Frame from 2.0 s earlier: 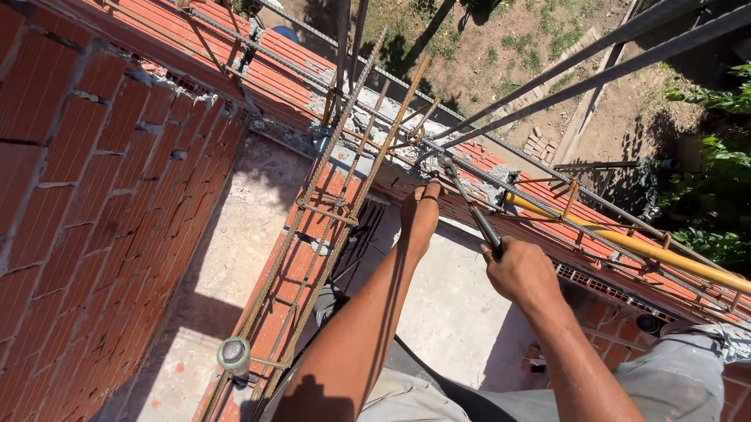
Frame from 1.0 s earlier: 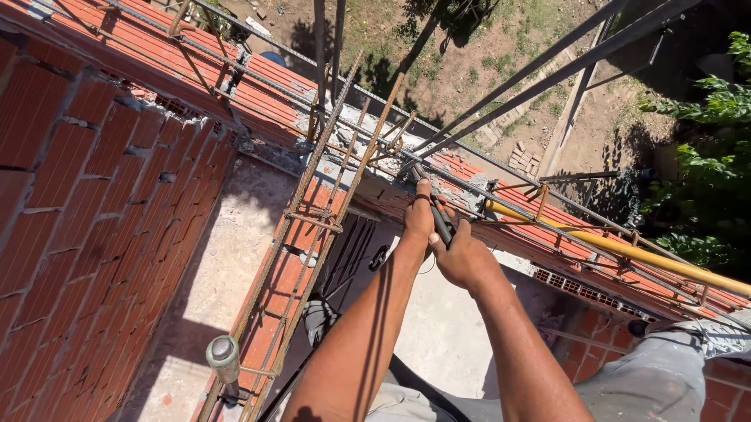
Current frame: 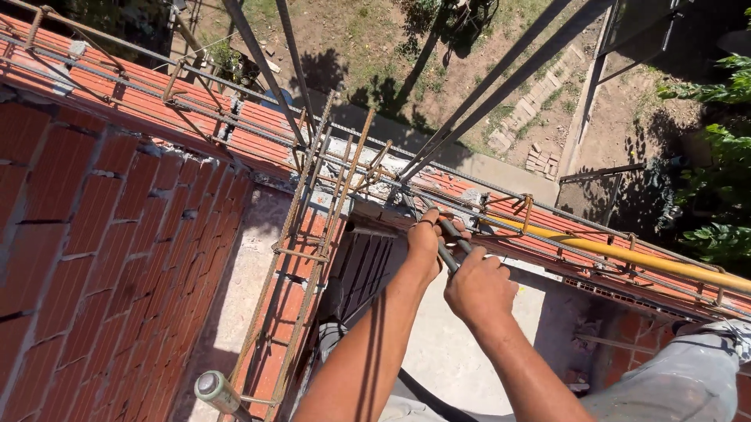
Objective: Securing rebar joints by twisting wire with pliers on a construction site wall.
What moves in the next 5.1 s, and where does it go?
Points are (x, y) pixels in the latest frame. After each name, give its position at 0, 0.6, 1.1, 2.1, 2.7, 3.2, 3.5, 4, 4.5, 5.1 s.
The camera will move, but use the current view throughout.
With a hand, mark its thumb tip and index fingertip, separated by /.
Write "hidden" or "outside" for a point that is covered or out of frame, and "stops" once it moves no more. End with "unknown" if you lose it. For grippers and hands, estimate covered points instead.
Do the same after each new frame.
long-handled steel tie pliers: (439, 237) (450, 244) (431, 248) (451, 238) (440, 250) (448, 245) (432, 251) (456, 253) (433, 245) (427, 245)
small coil of tie wire with a loose end: (414, 294) (425, 314) (431, 324) (443, 345) (385, 319) (341, 300) (334, 285) (349, 291) (360, 311) (373, 280)
left hand: (444, 204)/(447, 216) (450, 215)/(456, 238) (432, 216)/(442, 220) (455, 215)/(455, 220) (436, 206)/(443, 213) (435, 196)/(438, 218) (428, 202)/(442, 213) (456, 221)/(451, 222) (430, 287)/(427, 280) (455, 271)/(441, 275)
right hand: (453, 280)/(480, 258) (463, 278)/(476, 269) (465, 247)/(428, 275) (452, 283)/(491, 269) (440, 274)/(454, 284) (451, 285)/(474, 288) (444, 285)/(435, 293) (438, 286)/(473, 291) (440, 271)/(448, 282) (433, 309)/(427, 302)

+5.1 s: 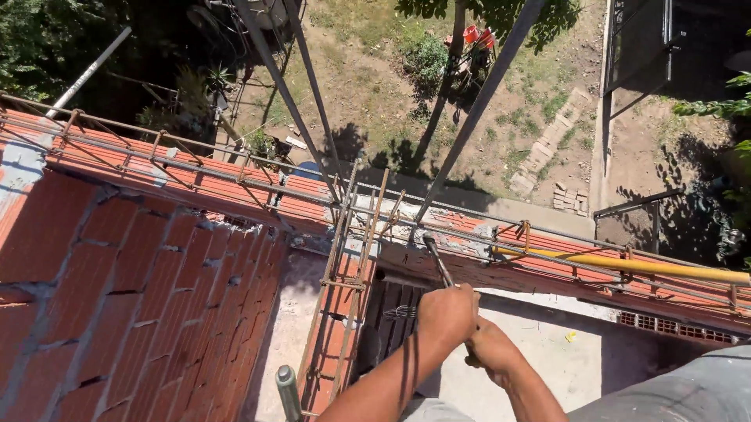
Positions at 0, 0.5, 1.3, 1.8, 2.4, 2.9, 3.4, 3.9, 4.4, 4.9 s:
long-handled steel tie pliers: (446, 277) (481, 344) (508, 378) (531, 368) (611, 337) (690, 325) (700, 236) (577, 260) (562, 267) (562, 267)
small coil of tie wire with a loose end: (402, 313) (406, 320) (503, 319) (453, 302) (569, 358) outside (514, 413) (518, 388) (517, 347) outside
left hand: (475, 298)/(463, 303) (496, 319)/(475, 323) (488, 303)/(476, 309) (518, 333)/(532, 329) (544, 393)/(537, 404) (535, 406)/(502, 407) (499, 386)/(461, 390) (488, 359)/(461, 375) (485, 330)/(486, 345) (469, 419)/(492, 399)
right hand: (458, 333)/(452, 328) (495, 388)/(494, 384) outside/(582, 409) outside/(596, 406) outside/(554, 400) (616, 419)/(610, 393) (630, 315)/(623, 315) (557, 319)/(553, 316) (624, 349)/(549, 330) outside

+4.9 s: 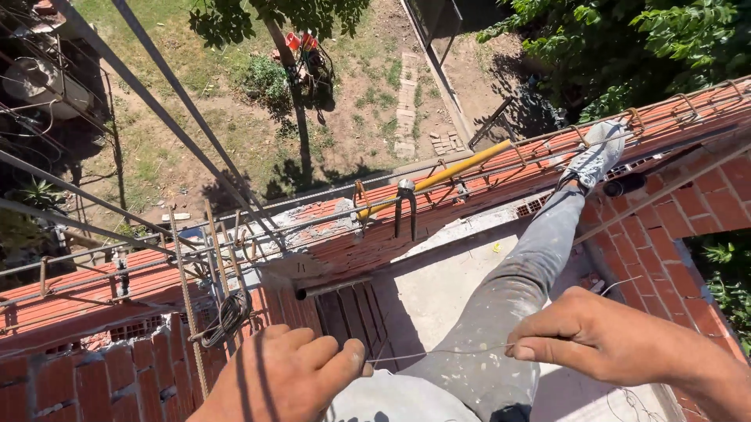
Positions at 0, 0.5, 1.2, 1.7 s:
small coil of tie wire with a loose end: (440, 353) (411, 317) (413, 326) (419, 267)
left hand: (345, 374)/(357, 345) (307, 361)/(334, 324) (351, 359)/(353, 337) (422, 307)/(426, 322)
right hand: (516, 348)/(521, 363) (531, 301)/(571, 311) (553, 290)/(591, 289) (418, 245)/(411, 218)

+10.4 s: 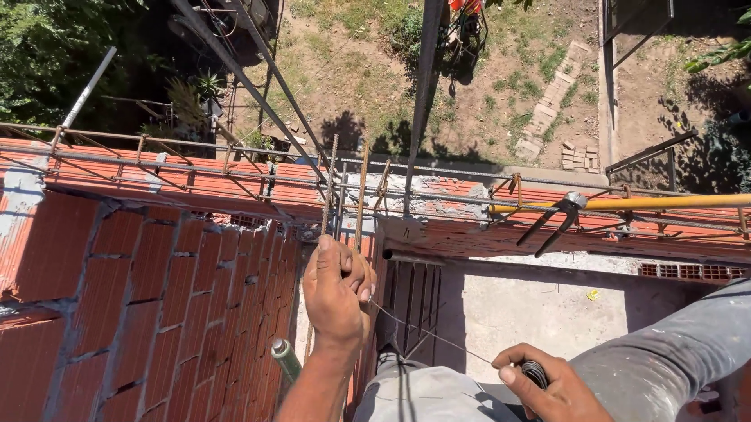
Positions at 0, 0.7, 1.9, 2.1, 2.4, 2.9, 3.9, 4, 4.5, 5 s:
small coil of tie wire with a loose end: (532, 373) (522, 285) (509, 262) (504, 257) (501, 261) (512, 265) (484, 293) (413, 224) (459, 294) (426, 301)
left hand: (323, 240)/(348, 265) (425, 241)/(429, 242) (401, 217)/(402, 221) (398, 221)/(399, 226) (400, 218)/(400, 209) (405, 218)/(390, 206) (404, 224)/(399, 208) (403, 221)/(400, 206) (403, 215)/(397, 220) (402, 223)/(398, 237)
right hand: (503, 362)/(492, 369) (511, 279)/(511, 285) (492, 254)/(498, 260) (490, 252)/(494, 254) (488, 253)/(494, 253) (491, 258)/(495, 257) (424, 228)/(429, 235) (410, 217)/(416, 222) (410, 218)/(417, 226) (405, 235)/(397, 240)

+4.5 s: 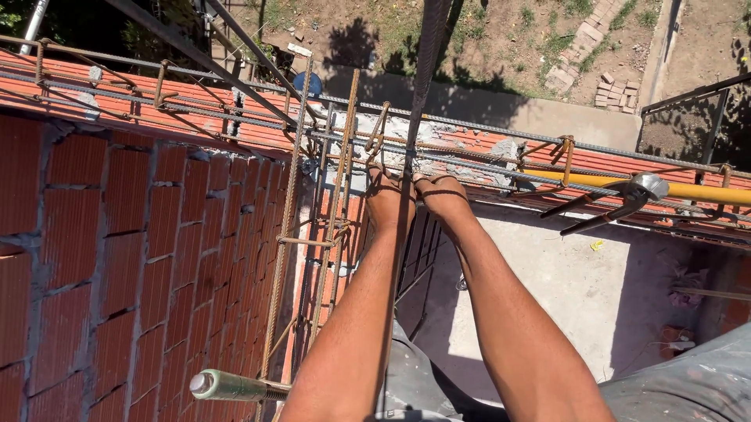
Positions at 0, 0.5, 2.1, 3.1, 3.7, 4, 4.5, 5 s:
long-handled steel tie pliers: (610, 200) (610, 200) (747, 198) (426, 239) (415, 233) (412, 230) (413, 227) (414, 223)
small coil of tie wire with a loose end: (462, 282) (423, 278) (378, 256) hidden hidden hidden hidden hidden
left hand: (405, 175)/(398, 180) (404, 183)/(398, 197) (734, 285)/(694, 153) (434, 231)/(442, 240) (424, 233)/(426, 236) (422, 233)/(429, 240) (422, 235)/(431, 237) (425, 228)/(438, 232)
right hand: (414, 179)/(422, 186) (407, 195)/(397, 199) outside (417, 302)/(428, 291) (411, 302)/(406, 294) (401, 293)/(401, 302) (401, 297)/(407, 278) (401, 297)/(436, 256)

